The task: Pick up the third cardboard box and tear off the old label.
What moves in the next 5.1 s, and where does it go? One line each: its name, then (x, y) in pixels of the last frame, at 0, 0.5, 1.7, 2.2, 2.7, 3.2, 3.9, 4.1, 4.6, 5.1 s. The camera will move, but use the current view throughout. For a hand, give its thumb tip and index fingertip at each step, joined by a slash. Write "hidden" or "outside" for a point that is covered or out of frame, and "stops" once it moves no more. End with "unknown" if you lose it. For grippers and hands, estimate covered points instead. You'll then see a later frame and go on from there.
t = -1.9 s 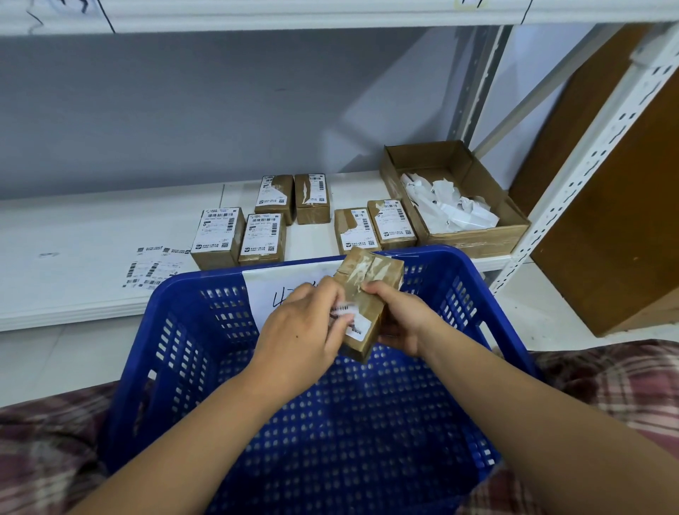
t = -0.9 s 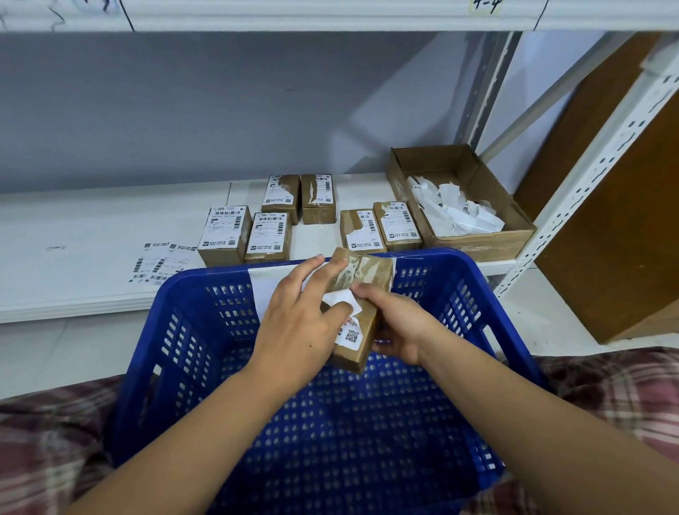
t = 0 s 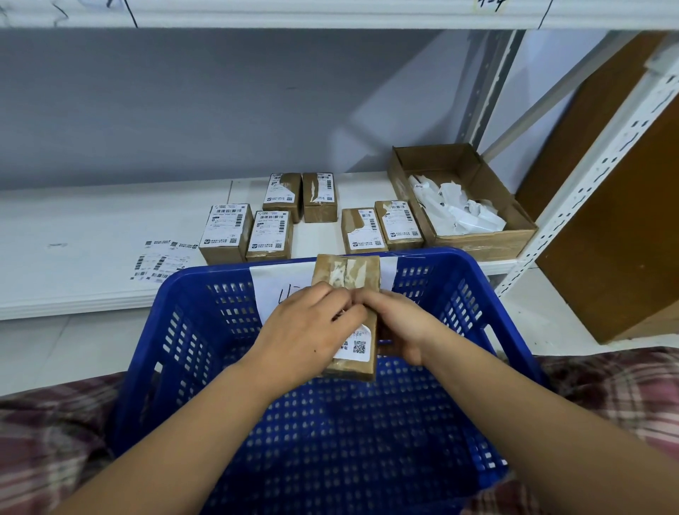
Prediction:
taped brown cardboard box: (347, 314) (358, 306) (360, 304) (367, 299) (372, 296) (378, 295) (399, 285) (376, 294) (358, 313) (348, 312)
torn old shipping label: (354, 342) (372, 332) (369, 333) (375, 326) (373, 322) (372, 322) (346, 314) (342, 299) (292, 284) (288, 296)
left hand: (339, 323)/(356, 309) (353, 322)/(362, 317) (343, 327)/(350, 324) (344, 331)/(351, 329) (342, 323)/(355, 326) (342, 325)/(354, 329) (337, 300)/(333, 303) (332, 291)/(332, 292) (285, 279)/(294, 271) (300, 285)/(318, 289)
right hand: (345, 296)/(339, 300) (357, 286)/(355, 295) (357, 284)/(357, 290) (364, 280)/(365, 288) (370, 276)/(372, 288) (376, 274)/(378, 288) (407, 266)/(409, 279) (380, 277)/(390, 284) (367, 289)/(403, 269) (370, 272)/(384, 261)

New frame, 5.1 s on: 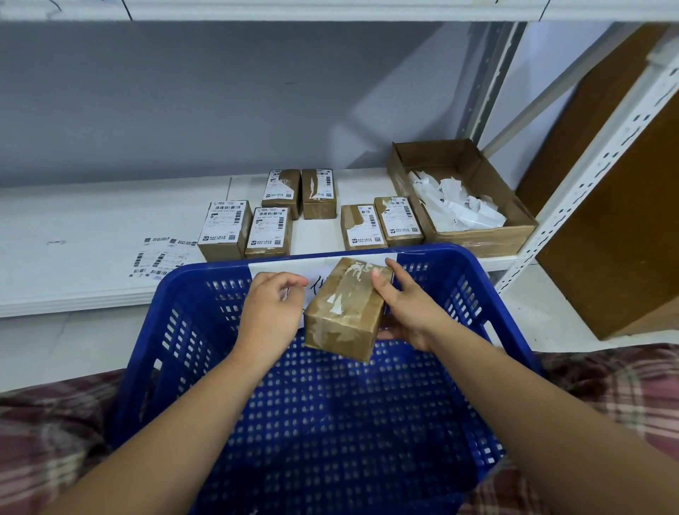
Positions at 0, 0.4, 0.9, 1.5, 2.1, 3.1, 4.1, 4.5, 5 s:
taped brown cardboard box: (347, 308) (347, 300) (346, 269) (367, 234) stops
torn old shipping label: (286, 292) (298, 309) (312, 330) (318, 278) (318, 267) (339, 264) (330, 268) (333, 259) (378, 256)
left hand: (299, 281)/(317, 285) (319, 278)/(303, 269) (318, 269)/(333, 301) (314, 248)/(326, 274) (318, 267)/(319, 245) (336, 260)/(305, 209) (323, 267)/(332, 262) (330, 258)/(327, 254) (369, 277)/(372, 261)
right hand: (370, 269)/(384, 257) (366, 263)/(385, 246) (358, 269)/(366, 247) (377, 239)/(389, 241) (385, 227)/(390, 243) (346, 264)/(341, 263) (346, 261)/(352, 241) (339, 266)/(338, 271) (379, 264)/(380, 261)

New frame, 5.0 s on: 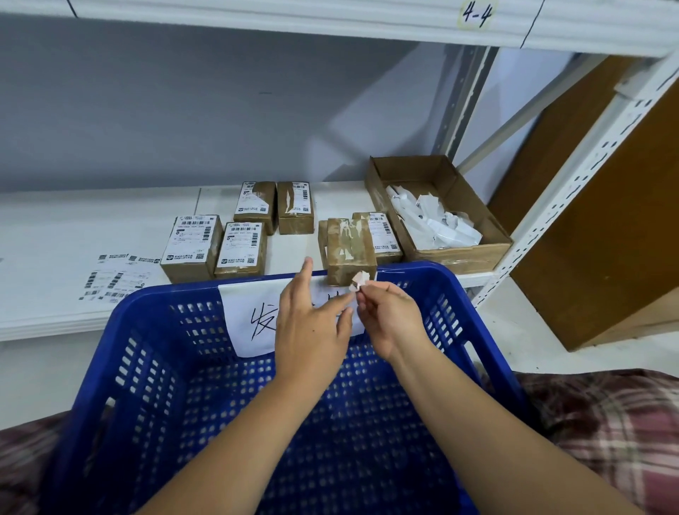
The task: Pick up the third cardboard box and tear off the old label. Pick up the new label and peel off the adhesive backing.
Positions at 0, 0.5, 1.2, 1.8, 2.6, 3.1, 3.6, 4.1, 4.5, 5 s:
torn old shipping label: (360, 280) (429, 249) hidden hidden hidden hidden hidden hidden hidden hidden
new white shipping label: (132, 277) (132, 277) (132, 277) (132, 277) (132, 277) (140, 272) (137, 267) (153, 195) (274, 258) (334, 360)
left hand: (350, 305)/(354, 287) (359, 289)/(367, 291) (354, 293)/(364, 293) (338, 286)/(350, 289) (122, 277)/(134, 268) (143, 281)/(107, 284) (112, 278)/(108, 286) (143, 216)/(143, 209) (270, 286)/(269, 278) (311, 331)/(300, 302)
right hand: (361, 289)/(362, 287) (435, 254)/(428, 247) (408, 255)/(422, 252) (384, 250)/(378, 246) (199, 264)/(190, 266) (184, 270)/(180, 274) (199, 271)/(196, 277) (231, 249)/(228, 246) (312, 277)/(308, 276) (336, 322)/(332, 312)

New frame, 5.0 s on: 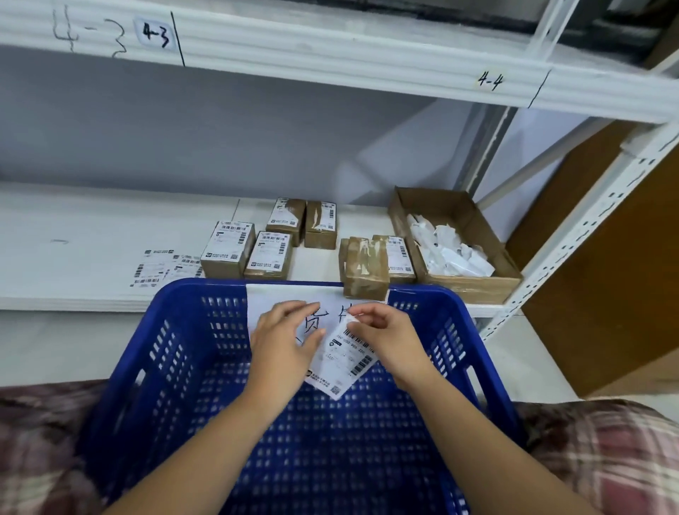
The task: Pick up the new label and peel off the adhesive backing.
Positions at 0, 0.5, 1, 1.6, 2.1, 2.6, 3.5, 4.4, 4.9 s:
new white shipping label: (342, 359) (343, 358) (349, 366) (358, 367) (361, 365) (357, 374) (344, 307) (377, 321) (350, 306)
white label backing paper: hidden hidden hidden hidden hidden hidden (316, 317) (305, 349) (329, 373)
left hand: (325, 328)/(318, 303) (335, 318)/(337, 314) (322, 298)/(334, 306) (328, 312)/(338, 320) (334, 318)/(343, 322) (336, 325)/(346, 330) (294, 306)/(300, 307) (311, 306)/(314, 302) (324, 319)/(323, 314)
right hand: (347, 323)/(345, 314) (351, 317)/(349, 311) (350, 315)/(342, 313) (356, 317)/(342, 314) (362, 314)/(342, 313) (345, 320)/(352, 292) (369, 308)/(358, 311) (400, 305)/(394, 302) (346, 317)/(337, 316)

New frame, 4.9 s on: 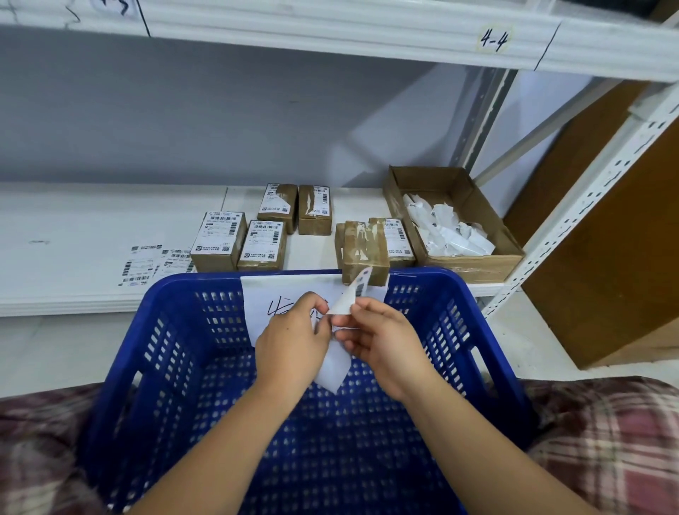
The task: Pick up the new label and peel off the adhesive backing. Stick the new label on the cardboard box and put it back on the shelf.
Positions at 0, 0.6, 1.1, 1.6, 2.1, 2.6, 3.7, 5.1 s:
taped brown cardboard box: (365, 251) (365, 251) (365, 251) (365, 251) (365, 251) (365, 251) (365, 251) (324, 291)
new white shipping label: (351, 294) (328, 282) (321, 258) (360, 254) (376, 249) (366, 255) (397, 221) (342, 271)
white label backing paper: (333, 366) (323, 352) (412, 279) (460, 228) (454, 234) (443, 232) stops
left hand: (325, 309)/(323, 304) (301, 296)/(303, 300) (299, 266)/(297, 276) (339, 260)/(344, 261) (358, 255)/(364, 258) (349, 261)/(353, 266) (326, 239)/(329, 240) (316, 283)/(285, 229)
right hand: (348, 306)/(339, 305) (320, 337)/(314, 320) (420, 250)/(415, 244) (456, 240)/(471, 219) (427, 247)/(445, 225) (421, 241)/(435, 241) (405, 234)/(399, 232) (358, 266)/(353, 273)

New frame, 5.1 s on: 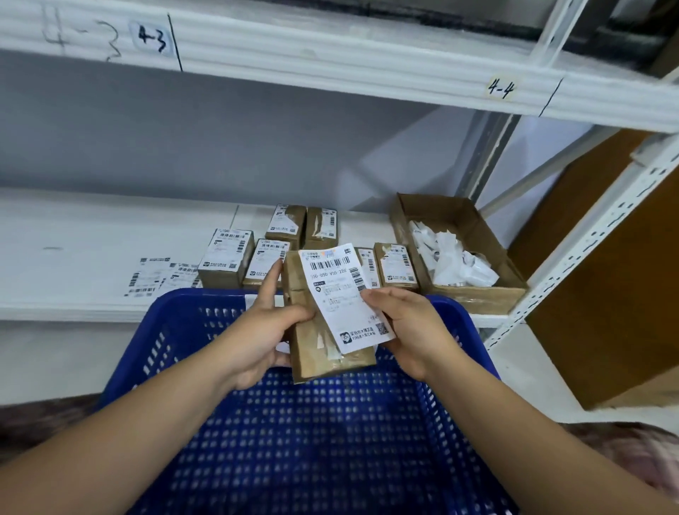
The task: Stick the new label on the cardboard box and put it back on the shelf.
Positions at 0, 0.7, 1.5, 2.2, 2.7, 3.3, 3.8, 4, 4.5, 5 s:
taped brown cardboard box: (327, 316) (338, 335) (338, 339) (338, 340) (337, 342) (335, 344) (335, 341) (334, 341) (332, 330) (331, 328)
new white shipping label: (346, 297) (351, 317) (347, 319) (347, 324) (348, 330) (344, 332) (343, 328) (342, 329) (336, 325) (334, 322)
left hand: (320, 309)/(293, 253) (304, 286)/(305, 270) (297, 289)/(298, 274) (297, 280)/(297, 275) (299, 287)/(298, 277) (291, 288)/(296, 280) (307, 288)/(301, 276) (311, 291)/(298, 275) (308, 290)/(289, 268) (305, 289)/(288, 271)
right hand: (362, 294)/(357, 300) (366, 311)/(364, 317) (366, 312)/(362, 318) (365, 316)/(364, 324) (363, 320)/(361, 329) (357, 322)/(362, 337) (358, 320)/(362, 334) (356, 319)/(358, 332) (349, 325)/(353, 319) (350, 320)/(354, 308)

